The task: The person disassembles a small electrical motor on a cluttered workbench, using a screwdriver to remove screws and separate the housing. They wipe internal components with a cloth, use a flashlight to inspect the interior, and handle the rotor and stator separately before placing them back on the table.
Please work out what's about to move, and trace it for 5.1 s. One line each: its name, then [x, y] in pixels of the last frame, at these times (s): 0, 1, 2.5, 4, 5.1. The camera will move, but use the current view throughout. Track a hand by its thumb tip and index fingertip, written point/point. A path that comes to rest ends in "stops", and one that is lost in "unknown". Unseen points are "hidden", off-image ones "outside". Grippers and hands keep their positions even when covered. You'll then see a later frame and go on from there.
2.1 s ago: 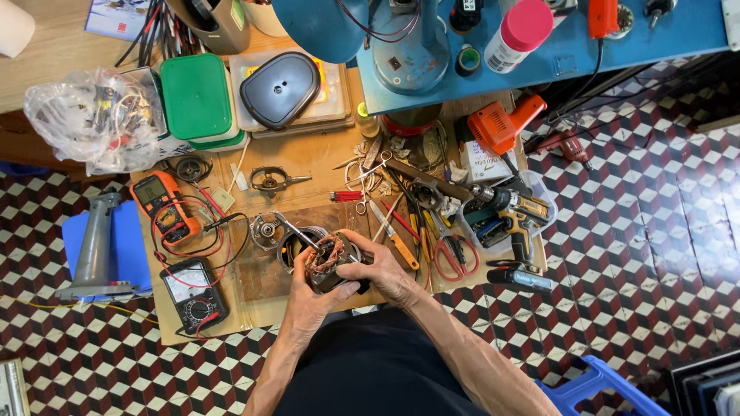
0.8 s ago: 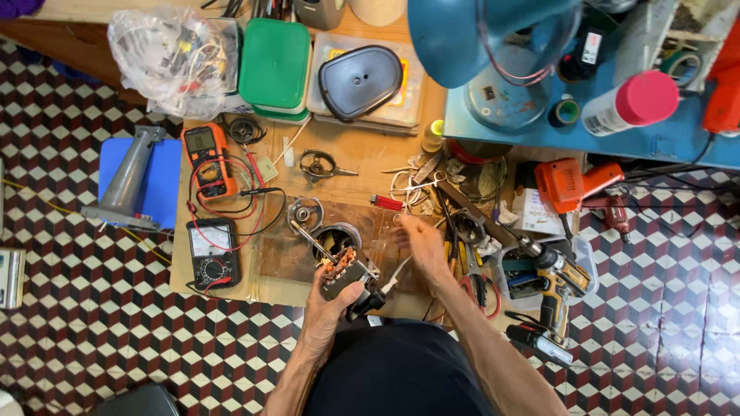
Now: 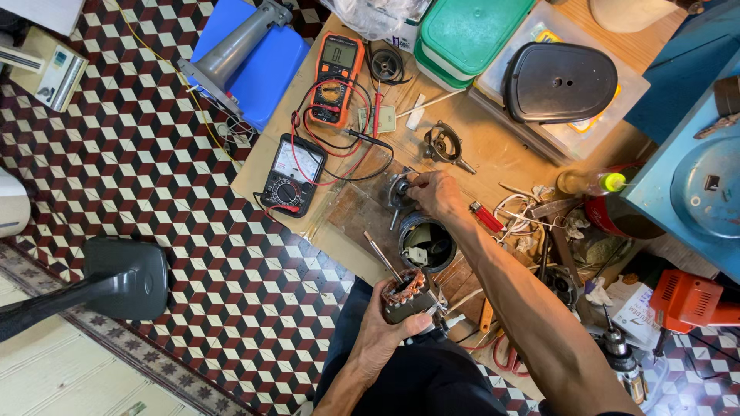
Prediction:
left hand: [425, 318]/[405, 282] [420, 318]/[403, 287] [415, 314]/[399, 285] [479, 307]/[464, 264] [459, 285]/[443, 252]
right hand: [408, 192]/[409, 185] [412, 190]/[411, 185] [409, 191]/[407, 193] [541, 235]/[536, 227] [498, 170]/[492, 171]

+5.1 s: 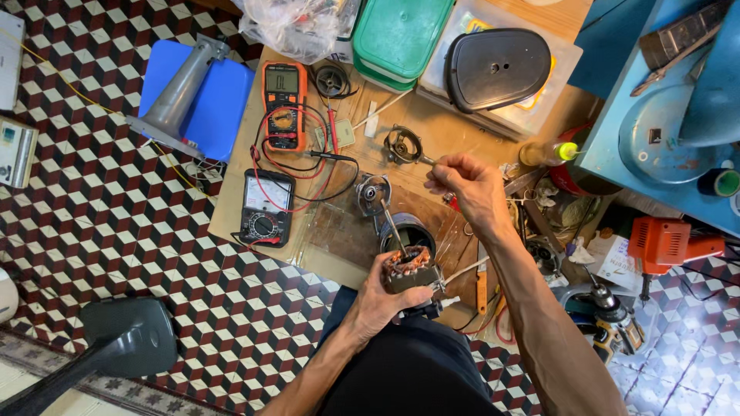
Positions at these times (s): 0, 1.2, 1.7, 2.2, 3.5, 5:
left hand: [423, 294]/[407, 259] [466, 324]/[446, 259] [470, 324]/[457, 259] [469, 326]/[454, 260] stops
right hand: [438, 169]/[433, 170] [507, 230]/[498, 225] [500, 256]/[497, 243] [493, 260]/[490, 248] [466, 291]/[467, 276] [485, 261]/[484, 251]

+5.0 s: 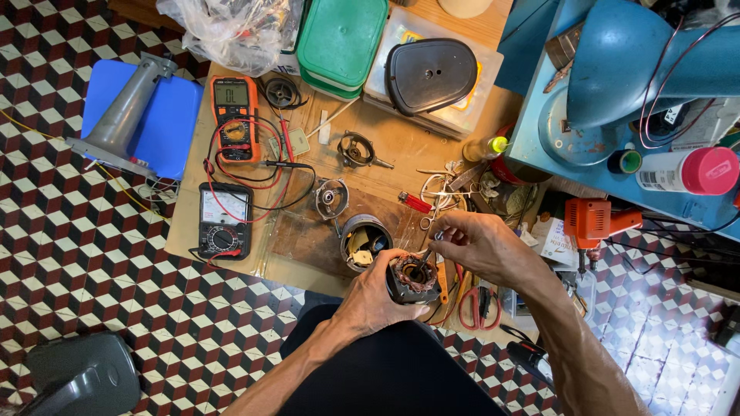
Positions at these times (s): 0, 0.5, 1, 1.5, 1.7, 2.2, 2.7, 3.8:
left hand: [425, 314]/[406, 256] [420, 309]/[401, 255] [416, 299]/[387, 255] [414, 288]/[389, 245] [418, 284]/[391, 238] [427, 292]/[403, 238] [428, 301]/[410, 244] [429, 298]/[411, 240]
right hand: [434, 247]/[433, 239] [459, 198]/[457, 195] [456, 144]/[461, 143] [460, 140]/[463, 140] [461, 131]/[463, 134] [439, 203]/[439, 200] [467, 220]/[460, 221] [468, 226]/[457, 221]

